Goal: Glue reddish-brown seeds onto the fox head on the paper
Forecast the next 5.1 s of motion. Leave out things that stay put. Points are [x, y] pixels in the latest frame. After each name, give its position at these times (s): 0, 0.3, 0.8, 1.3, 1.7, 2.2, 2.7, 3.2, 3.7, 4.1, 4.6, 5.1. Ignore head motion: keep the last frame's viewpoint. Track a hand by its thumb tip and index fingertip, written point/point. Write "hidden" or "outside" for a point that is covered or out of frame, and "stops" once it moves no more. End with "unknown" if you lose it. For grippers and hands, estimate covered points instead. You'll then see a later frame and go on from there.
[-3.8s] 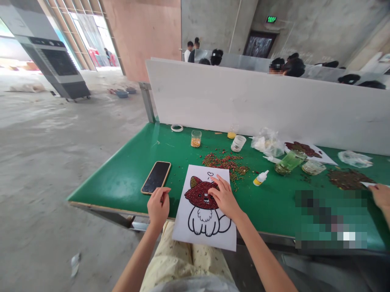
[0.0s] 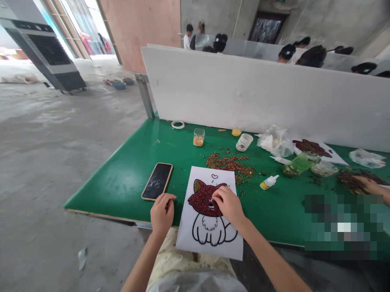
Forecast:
reddish-brown seed: hidden hidden hidden hidden hidden hidden hidden hidden [224, 153] [213, 158] [211, 199] [210, 199]
right hand: [215, 196]/[214, 201] [214, 196]/[213, 200] [213, 197]/[212, 200] [212, 197]/[212, 200] [226, 181]/[226, 183] [242, 156]/[241, 157] [239, 152]/[235, 153] [227, 151]/[226, 153] [225, 151]/[224, 154] [216, 157]/[215, 160] [214, 198]/[213, 201] [213, 199]/[212, 201]

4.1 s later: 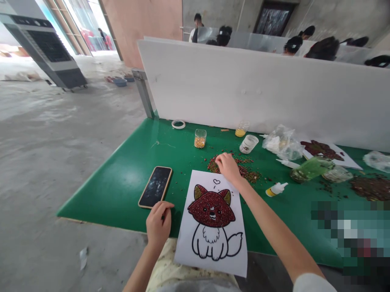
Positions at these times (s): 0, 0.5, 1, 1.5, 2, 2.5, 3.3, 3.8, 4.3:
reddish-brown seed: [216, 161] [213, 207] [212, 208] [212, 207] [215, 204] [212, 207] [213, 206] [214, 206] hidden
right hand: [219, 161]/[218, 163] [216, 206]/[215, 210] [215, 207]/[214, 210] [217, 207]/[215, 208] [219, 203]/[217, 205] [216, 207]/[214, 208] [217, 206]/[214, 207] [219, 204]/[217, 206] [224, 198]/[223, 200]

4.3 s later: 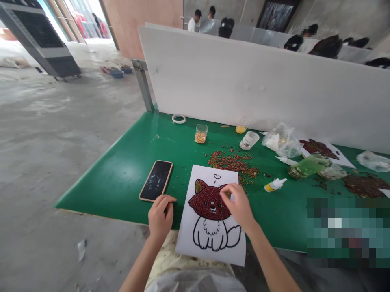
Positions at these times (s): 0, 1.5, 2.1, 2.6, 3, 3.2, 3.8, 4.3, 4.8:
reddish-brown seed: hidden hidden [225, 145] [223, 144] [215, 193] [213, 202] [215, 201] [212, 203] [211, 202]
right hand: [224, 192]/[223, 195] [233, 149]/[229, 144] [226, 145]/[227, 146] [225, 144]/[224, 145] [216, 191]/[215, 195] [214, 200]/[213, 203] [217, 200]/[215, 201] [214, 202]/[214, 204] [214, 201]/[213, 204]

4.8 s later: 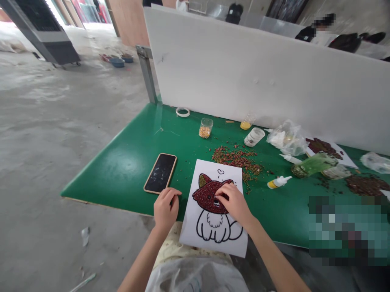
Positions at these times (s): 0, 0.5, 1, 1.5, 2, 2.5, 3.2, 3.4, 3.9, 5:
reddish-brown seed: hidden hidden hidden hidden hidden hidden hidden hidden [253, 158] [220, 194]
right hand: [218, 195]/[217, 198] [217, 195]/[217, 198] [217, 194]/[216, 197] [218, 192]/[216, 195] [228, 184]/[226, 185] [261, 188]/[258, 187] [259, 174]/[257, 171] [258, 157]/[255, 159] [254, 157]/[252, 159] [222, 193]/[219, 195]

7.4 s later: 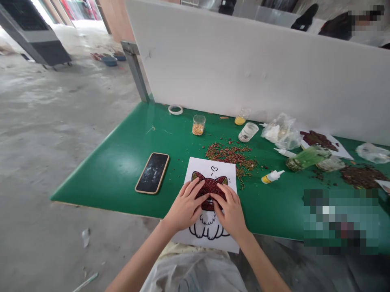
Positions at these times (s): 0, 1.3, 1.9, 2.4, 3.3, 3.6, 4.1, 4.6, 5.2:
left hand: [201, 205]/[210, 194] [200, 204]/[210, 193] [200, 204]/[210, 192] [193, 199]/[204, 184] [195, 200]/[204, 187] [199, 204]/[209, 192] [200, 204]/[209, 192] unknown

